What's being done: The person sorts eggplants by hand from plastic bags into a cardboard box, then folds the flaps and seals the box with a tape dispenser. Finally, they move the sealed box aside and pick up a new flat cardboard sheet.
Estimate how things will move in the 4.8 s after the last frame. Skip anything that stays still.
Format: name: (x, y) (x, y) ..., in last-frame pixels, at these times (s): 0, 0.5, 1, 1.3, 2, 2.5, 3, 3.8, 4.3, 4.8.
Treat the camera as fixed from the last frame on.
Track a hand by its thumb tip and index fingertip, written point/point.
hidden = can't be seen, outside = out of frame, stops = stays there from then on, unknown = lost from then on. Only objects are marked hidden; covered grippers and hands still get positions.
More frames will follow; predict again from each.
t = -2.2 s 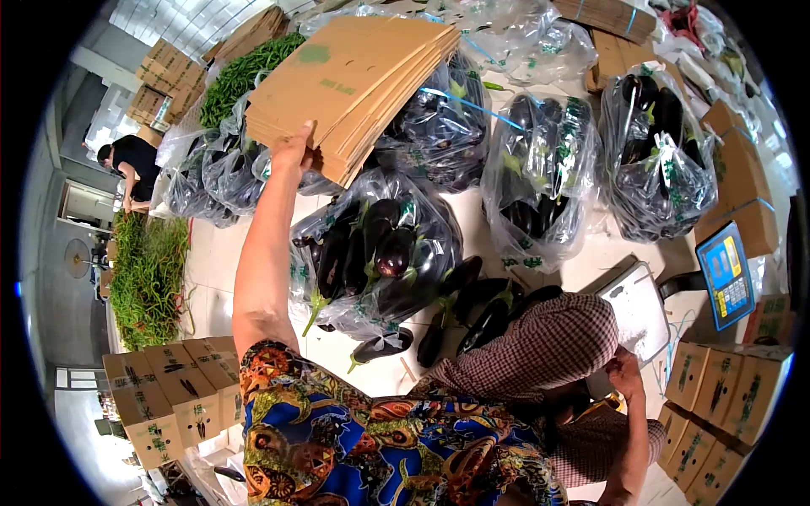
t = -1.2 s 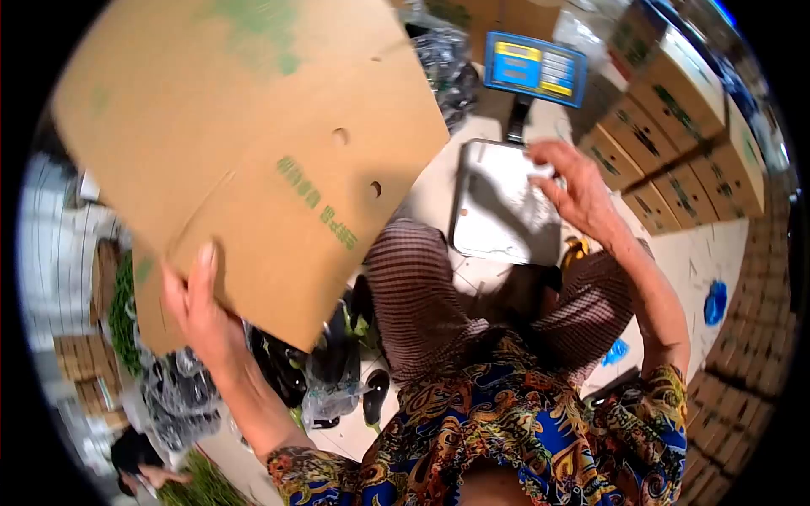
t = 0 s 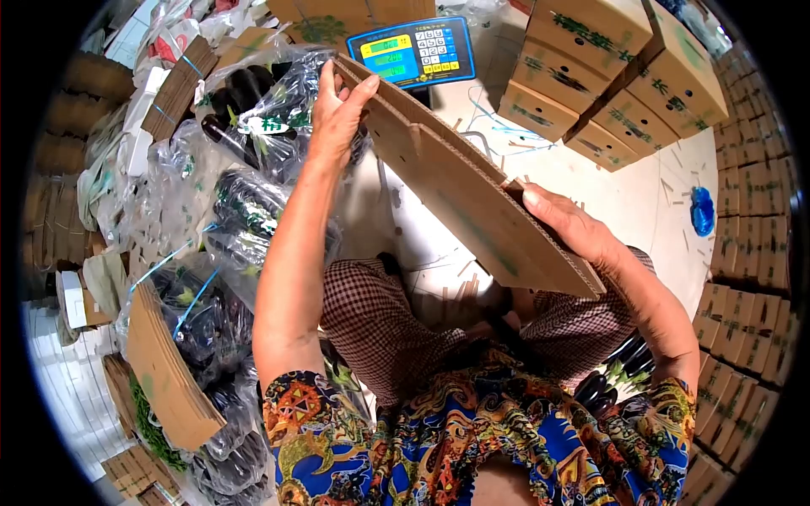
brown cardboard box: (462, 183) (440, 184) (440, 186) (441, 189) (434, 191) (437, 189) (428, 190) (411, 211) (421, 199) (439, 198)
yellow tape dispenser: (536, 235) (536, 235) (536, 235) (536, 235) (536, 235) (536, 235) (536, 235) (539, 242) (618, 162) (481, 163)
left hand: (379, 77)/(341, 57) (330, 148)/(331, 102) (367, 156)/(372, 133) (297, 189)/(326, 163) (324, 160)/(342, 160) (354, 128)/(360, 121) (351, 129)/(349, 129) (339, 130)/(338, 135) (346, 130)/(345, 133) (354, 133)/(353, 132)
right hand: (522, 202)/(509, 191) (551, 156)/(558, 146) (423, 206)/(395, 176) (416, 208)/(389, 179) (457, 204)/(474, 144) (460, 217)/(460, 153) (556, 144)/(549, 127) (531, 259)/(539, 267) (649, 160)/(624, 163) (501, 142)/(493, 151)

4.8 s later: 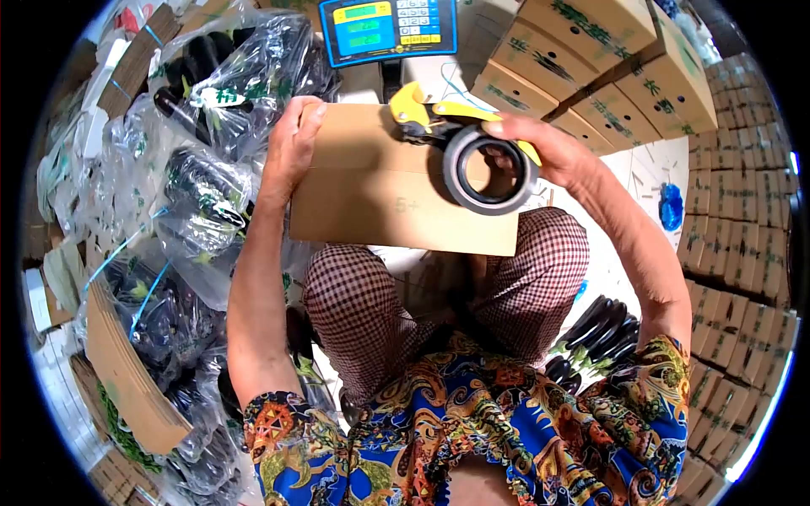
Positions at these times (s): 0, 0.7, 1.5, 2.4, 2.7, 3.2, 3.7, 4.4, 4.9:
brown cardboard box: (405, 177) (418, 175) (426, 184) (426, 184) (426, 184) (426, 184) (426, 184) (410, 184) (388, 184)
yellow tape dispenser: (471, 149) (495, 102) (434, 137) (405, 142) (396, 142) (412, 149) (408, 148) (401, 154) (401, 153)
left hand: (321, 106)/(319, 105) (321, 107)/(322, 107) (351, 118)/(377, 134) (262, 139)/(275, 158) (259, 142)/(272, 159) (228, 170)/(236, 174) (311, 166)/(319, 173) (319, 151)/(326, 146) (312, 104)/(314, 87)
right hand: (491, 127)/(479, 136) (485, 147)/(478, 78) (426, 184)/(437, 118) (409, 185)/(424, 126) (404, 185)/(416, 122) (427, 180)/(430, 130) (414, 180)/(414, 127) (409, 183)/(405, 139) (415, 181)/(410, 129)

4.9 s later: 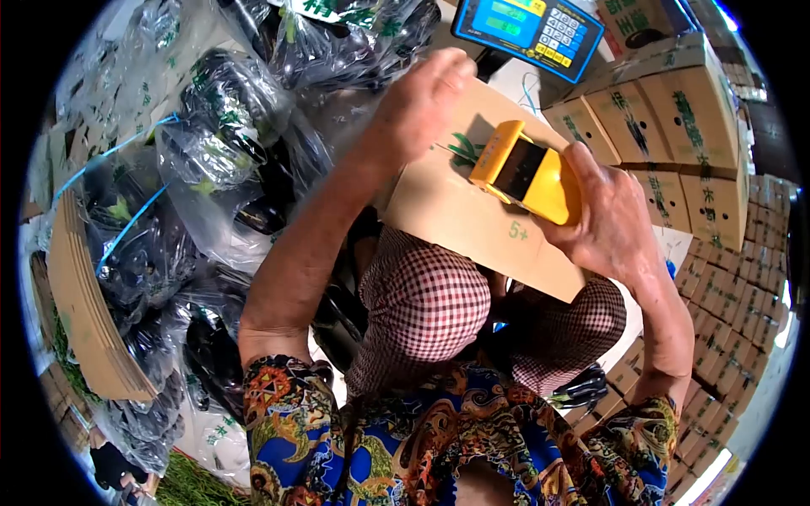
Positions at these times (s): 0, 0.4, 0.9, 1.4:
brown cardboard box: (481, 190) (493, 185) (520, 197) (529, 197)
yellow tape dispenser: (525, 173) (594, 209) (615, 248) (620, 250)
right hand: (545, 217)/(565, 166) (608, 240)/(625, 215) (614, 273)/(630, 253) (618, 276)/(632, 253)

